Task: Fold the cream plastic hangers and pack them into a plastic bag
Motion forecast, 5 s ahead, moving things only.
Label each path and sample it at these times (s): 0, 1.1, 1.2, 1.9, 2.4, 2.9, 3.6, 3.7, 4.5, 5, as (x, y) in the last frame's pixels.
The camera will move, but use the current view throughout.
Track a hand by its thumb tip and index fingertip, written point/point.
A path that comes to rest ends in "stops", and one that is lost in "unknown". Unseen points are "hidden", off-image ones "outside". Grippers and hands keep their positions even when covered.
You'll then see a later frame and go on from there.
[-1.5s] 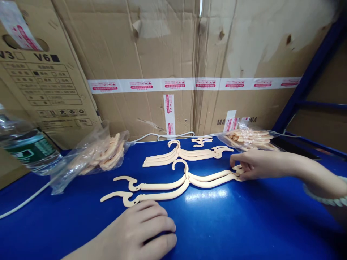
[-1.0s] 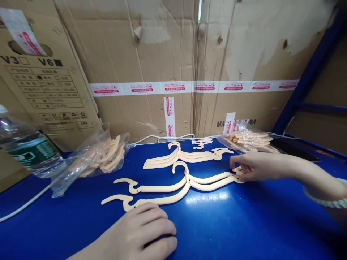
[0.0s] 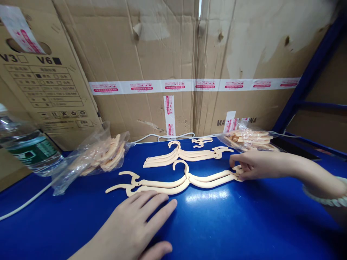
left hand: (172, 242)/(177, 205) (162, 216)/(168, 208) (161, 217)/(168, 210) (161, 220)/(171, 219) (160, 220)/(171, 221) (159, 220)/(170, 220) (163, 226)/(178, 233) (164, 222)/(178, 232) (159, 216)/(172, 215) (159, 218)/(173, 217)

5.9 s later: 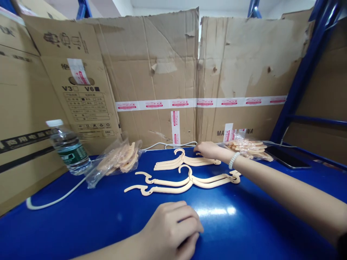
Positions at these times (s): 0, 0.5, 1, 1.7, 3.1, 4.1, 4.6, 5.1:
cream plastic folding hanger: (183, 161) (183, 161) (183, 161) (184, 161) (203, 166) (199, 176) (195, 160) (191, 176)
small cream hanger end hook: hidden (198, 152) (189, 168) (152, 171) (145, 173) (141, 177) (136, 180) (137, 206)
left hand: (194, 228)/(205, 235) (191, 231)/(203, 238) (193, 211)/(195, 195) (168, 171)/(167, 183) (161, 177)/(156, 181) (160, 183)/(150, 186) (158, 178)/(151, 181) (179, 233)/(191, 232)
right hand: (201, 152)/(195, 154) (200, 152)/(195, 153) (198, 165)/(201, 161) (200, 165)/(199, 166) (214, 167)/(213, 166) (214, 176)/(212, 178) (210, 173)/(210, 174) (213, 182)/(215, 185)

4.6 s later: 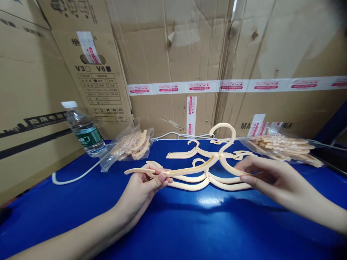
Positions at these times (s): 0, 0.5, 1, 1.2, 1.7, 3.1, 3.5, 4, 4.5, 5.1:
cream plastic folding hanger: (208, 180) (208, 180) (208, 180) (208, 180) (208, 180) (205, 169) (205, 167) stops
cream plastic folding hanger: (207, 174) (207, 174) (207, 174) (207, 174) (207, 174) (205, 165) stops
cream plastic folding hanger: (218, 156) (211, 174) (213, 183) (213, 184) (215, 182) (208, 172) (208, 170) stops
small cream hanger end hook: (145, 172) (145, 203) (148, 179) (146, 185) (145, 186) (150, 170) (153, 166) (152, 167) stops
left hand: (171, 173)/(162, 175) (196, 246)/(210, 246) (185, 221)/(196, 213) (183, 218)/(194, 209) (184, 212)/(194, 207) (184, 217)/(191, 194) (186, 220)/(193, 189) (183, 216)/(192, 188) (184, 216)/(194, 190) (182, 217)/(194, 196)
right hand: (239, 175)/(237, 176) (241, 186)/(242, 190) (247, 196)/(245, 196) (247, 192)/(244, 191) (248, 193)/(245, 192) (236, 179)/(236, 180) (236, 176)/(232, 176) (237, 174)/(237, 178) (226, 199)/(229, 204) (229, 194)/(235, 199)

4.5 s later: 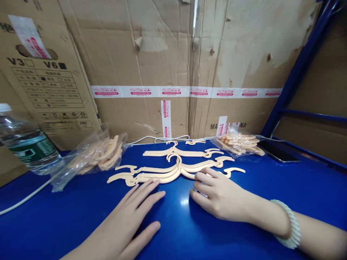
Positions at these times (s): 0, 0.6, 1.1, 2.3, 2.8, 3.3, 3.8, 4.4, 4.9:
small cream hanger end hook: hidden hidden hidden hidden hidden hidden hidden (191, 139) (172, 173)
left hand: (156, 222)/(166, 193) (154, 224)/(166, 199) (155, 224)/(166, 200) (153, 225)/(166, 201) (154, 224)/(166, 203) (150, 226)/(165, 216) (150, 233)/(167, 223) (151, 234)/(165, 226) (170, 223)/(172, 192)
right hand: (194, 196)/(198, 199) (197, 190)/(203, 194) (200, 192)/(203, 195) (198, 191)/(203, 197) (208, 176)/(211, 181) (206, 154)/(202, 156) (189, 141)/(191, 141) (189, 138)/(192, 139) (178, 179)/(183, 178)

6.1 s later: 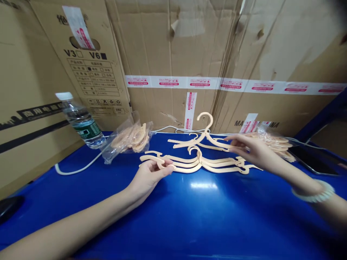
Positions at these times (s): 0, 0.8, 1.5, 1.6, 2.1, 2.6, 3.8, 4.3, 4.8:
cream plastic folding hanger: (206, 133) (215, 167) (217, 170) (217, 169) (216, 175) (220, 166) (209, 163) (212, 147) (203, 175)
small cream hanger end hook: (154, 159) (157, 158) (157, 161) (157, 161) (155, 162) (158, 160) (150, 162) (149, 163) (148, 173)
left hand: (175, 167)/(169, 167) (175, 167)/(174, 168) (176, 169)/(170, 171) (175, 169)/(171, 170) (172, 169)/(165, 171) (174, 165)/(171, 170) (169, 170)/(161, 169) (180, 193)/(180, 184) (181, 208)/(192, 202)
right hand: (228, 150)/(226, 145) (235, 167)/(239, 169) (234, 168)/(232, 167) (234, 167)/(232, 167) (235, 172)/(232, 171) (240, 168)/(238, 165) (234, 177)/(228, 171) (235, 170)/(232, 163) (232, 182)/(234, 185)

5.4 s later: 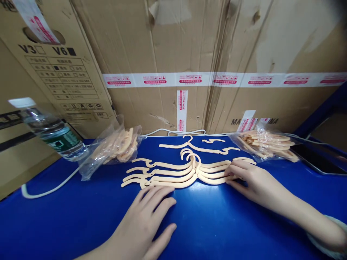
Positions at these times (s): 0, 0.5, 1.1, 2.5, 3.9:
left hand: (167, 221)/(177, 204) (166, 215)/(175, 200) (165, 213)/(172, 201) (167, 218)/(176, 211) (171, 215)/(173, 219)
right hand: (230, 177)/(229, 180) (228, 174)/(224, 173) (228, 175)/(223, 175) (227, 177)/(225, 180) (227, 177)/(225, 182)

